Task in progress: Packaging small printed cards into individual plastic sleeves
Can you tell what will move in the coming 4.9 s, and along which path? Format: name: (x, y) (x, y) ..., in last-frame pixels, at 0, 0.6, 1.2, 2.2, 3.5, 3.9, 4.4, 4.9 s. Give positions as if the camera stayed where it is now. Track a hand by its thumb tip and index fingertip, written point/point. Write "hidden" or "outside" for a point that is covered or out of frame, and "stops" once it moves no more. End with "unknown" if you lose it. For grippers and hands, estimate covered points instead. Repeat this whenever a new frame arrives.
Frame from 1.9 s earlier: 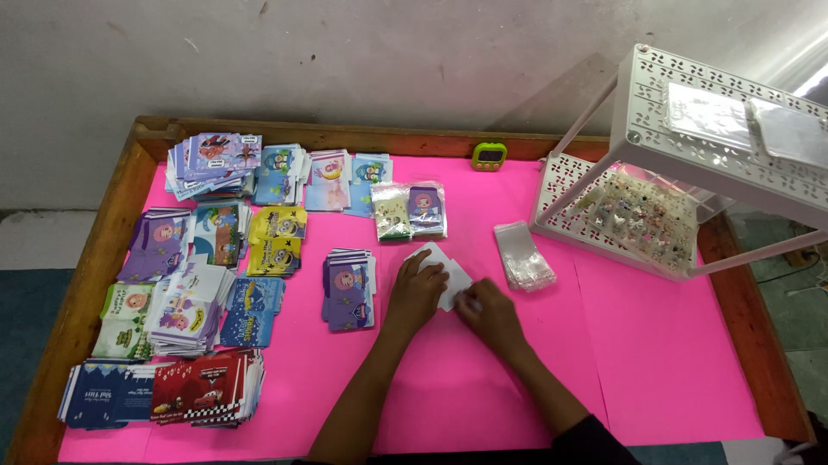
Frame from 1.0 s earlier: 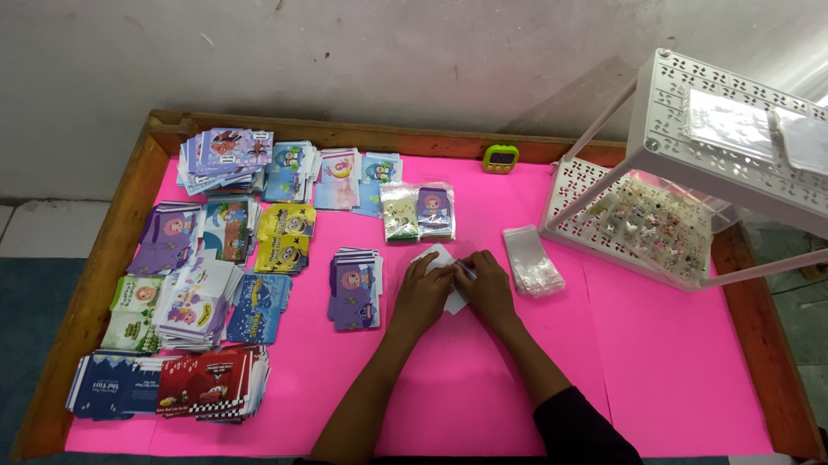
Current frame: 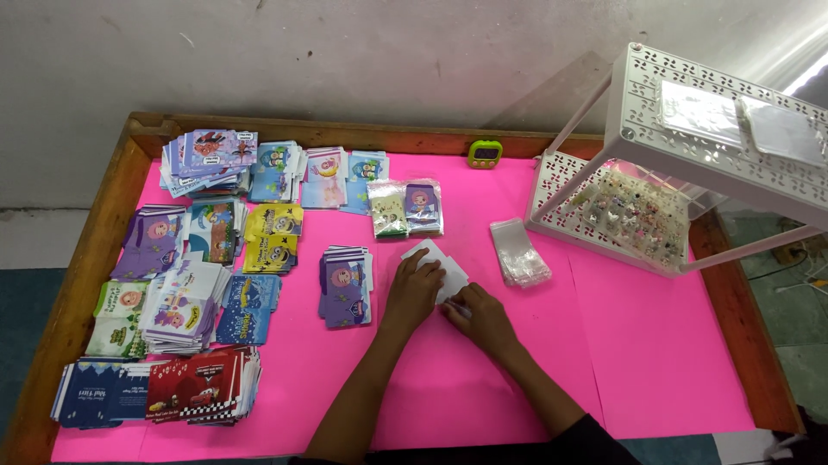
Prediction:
small purple glue stick: (459, 309) (460, 269) (467, 300) (461, 271) (454, 266) (454, 265) (467, 299) (489, 274)
right hand: (446, 306)/(455, 302) (449, 268)/(460, 265) (455, 298)/(467, 295) (451, 271)/(463, 268) (444, 264)/(456, 263) (445, 264)/(455, 263) (458, 298)/(470, 297) (480, 275)/(487, 257)

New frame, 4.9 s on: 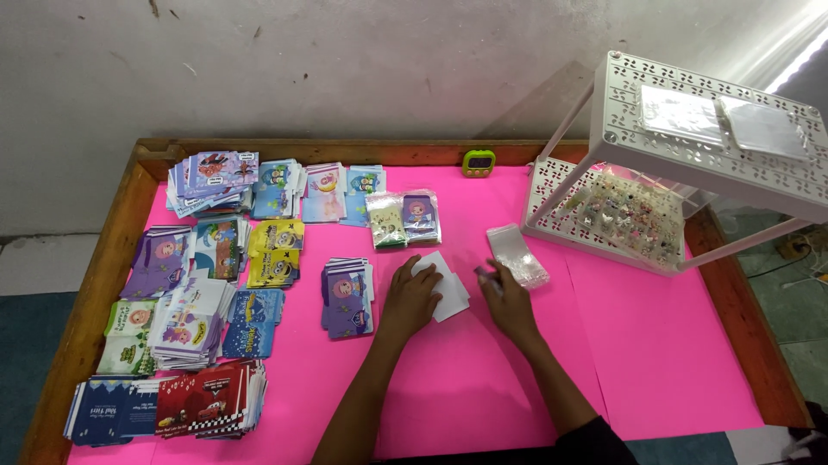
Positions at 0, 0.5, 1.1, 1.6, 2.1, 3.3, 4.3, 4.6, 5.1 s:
small purple glue stick: (488, 279) (487, 239) stops
left hand: (439, 296)/(440, 277) (451, 310)/(443, 280) (444, 318)/(443, 281) (442, 305)/(441, 282) (441, 306)/(441, 281) (441, 309)/(446, 304) (430, 311)/(447, 303) stops
right hand: (478, 280)/(486, 262) (476, 245)/(493, 234) (478, 247)/(522, 220) (459, 299)/(462, 293) (458, 295)/(463, 292) (459, 299)/(464, 292) (447, 303)/(455, 309) (437, 315)/(447, 327) (441, 315)/(450, 323)

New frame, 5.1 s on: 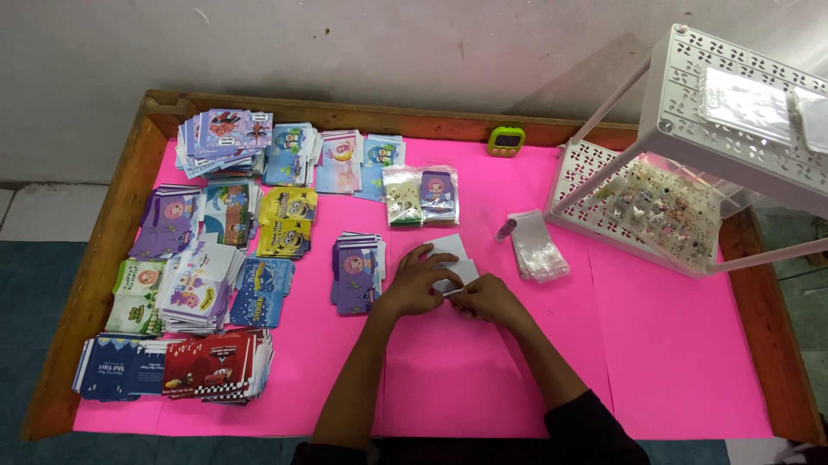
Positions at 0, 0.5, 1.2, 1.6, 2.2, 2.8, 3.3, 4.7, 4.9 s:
left hand: (436, 299)/(457, 284) (435, 298)/(457, 285) (435, 297)/(457, 274) (438, 298)/(457, 271) (438, 300)/(458, 271) (454, 289)/(458, 270) (456, 274)/(459, 257) (456, 278)/(461, 266) (458, 280)/(461, 268)
right hand: (453, 302)/(461, 311) (475, 295)/(482, 304) (452, 300)/(460, 310) (462, 295)/(470, 305) (455, 298)/(465, 308) (482, 279)/(488, 277) (469, 288)/(472, 258) (482, 289)/(473, 272) (482, 287)/(470, 266)

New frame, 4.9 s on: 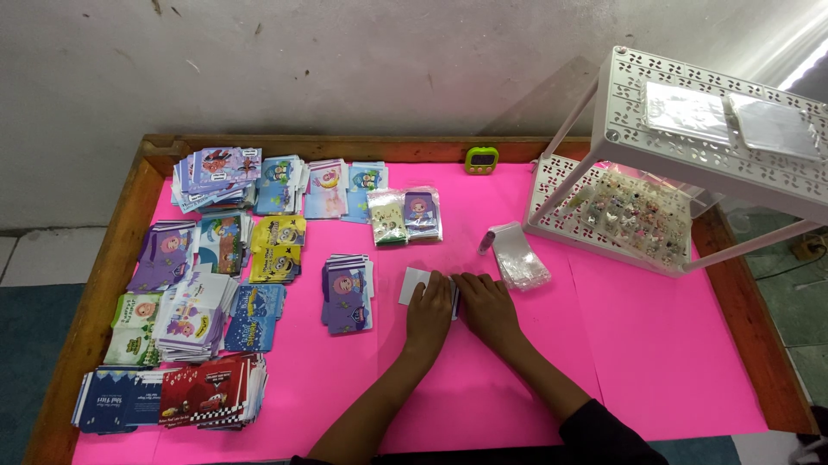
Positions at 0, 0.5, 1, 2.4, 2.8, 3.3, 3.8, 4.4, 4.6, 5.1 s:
purple printed paper envelope with white reverse: (428, 292) (429, 291) (430, 292) (429, 291) (429, 291) (429, 291) (437, 292) (450, 251) (485, 257) (477, 260)
left hand: (444, 292)/(446, 280) (443, 295)/(445, 279) (442, 298)/(443, 281) (441, 297)/(441, 281) (443, 296)/(443, 285) (443, 299)/(443, 282) (437, 287)/(444, 270) (441, 277)/(430, 255) (457, 281)/(449, 267) (450, 274)/(449, 273)
right hand: (468, 298)/(455, 278) (464, 297)/(450, 276) (474, 294)/(463, 284) (461, 281)/(469, 289) (443, 277)/(452, 286) (465, 283)/(472, 290) (459, 288)/(460, 277) (461, 278)/(461, 267) (455, 279)/(459, 289) (473, 261)/(467, 302)

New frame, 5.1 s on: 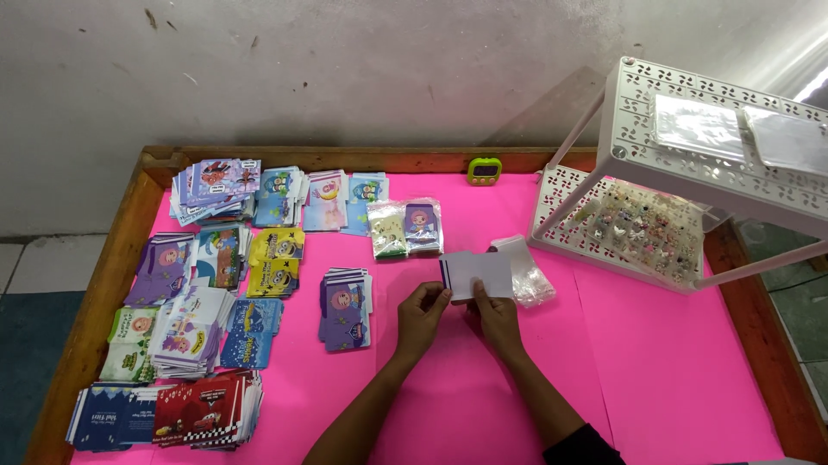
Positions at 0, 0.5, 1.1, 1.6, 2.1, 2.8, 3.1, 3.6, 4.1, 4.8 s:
purple printed paper envelope with white reverse: (476, 276) (460, 268) (465, 277) (471, 283) (470, 284) (459, 280) (460, 280) (453, 274) (452, 275) (458, 281)
right hand: (471, 278)/(465, 320) (522, 281)/(488, 266) (488, 282)/(478, 276) (469, 288)/(476, 281) (466, 293)/(477, 286) (464, 294)/(467, 286) (461, 294)/(468, 288) (462, 298)/(466, 292) (460, 301)/(465, 299) (463, 297)/(468, 299)

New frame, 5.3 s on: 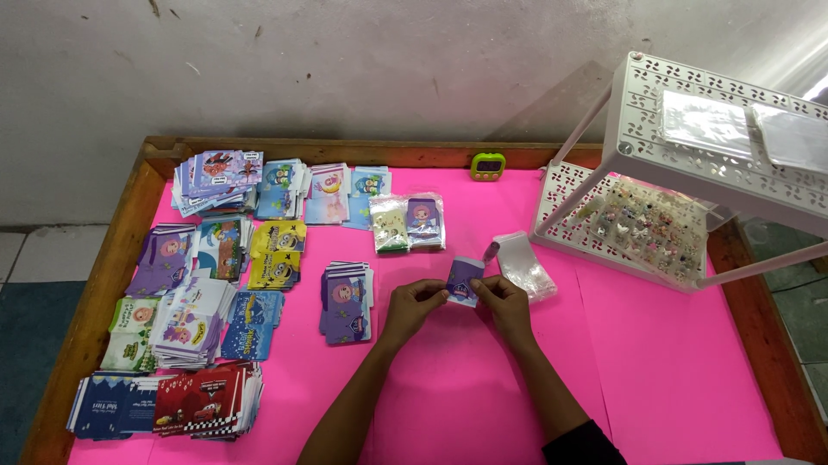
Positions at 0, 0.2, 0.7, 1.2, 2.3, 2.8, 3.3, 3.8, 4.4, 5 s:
purple printed paper envelope with white reverse: (464, 282) (465, 283) (467, 286) (468, 290) (452, 321) (444, 316) (419, 289) (456, 306) (438, 308) (443, 309)
left hand: (447, 294)/(448, 286) (448, 295)/(449, 286) (449, 299)/(451, 289) (449, 302)/(453, 292) (451, 291)/(450, 293) (442, 288)/(442, 287) (404, 266)/(405, 270) (455, 301)/(454, 291) (428, 274)/(427, 279) (435, 279)/(433, 281)
right hand: (468, 283)/(471, 287) (469, 283)/(471, 288) (478, 280)/(483, 285) (481, 279)/(484, 283) (454, 303)/(450, 300) (454, 306)/(451, 309) (459, 304)/(455, 309) (464, 291)/(457, 291) (455, 304)/(453, 308) (457, 303)/(453, 303)

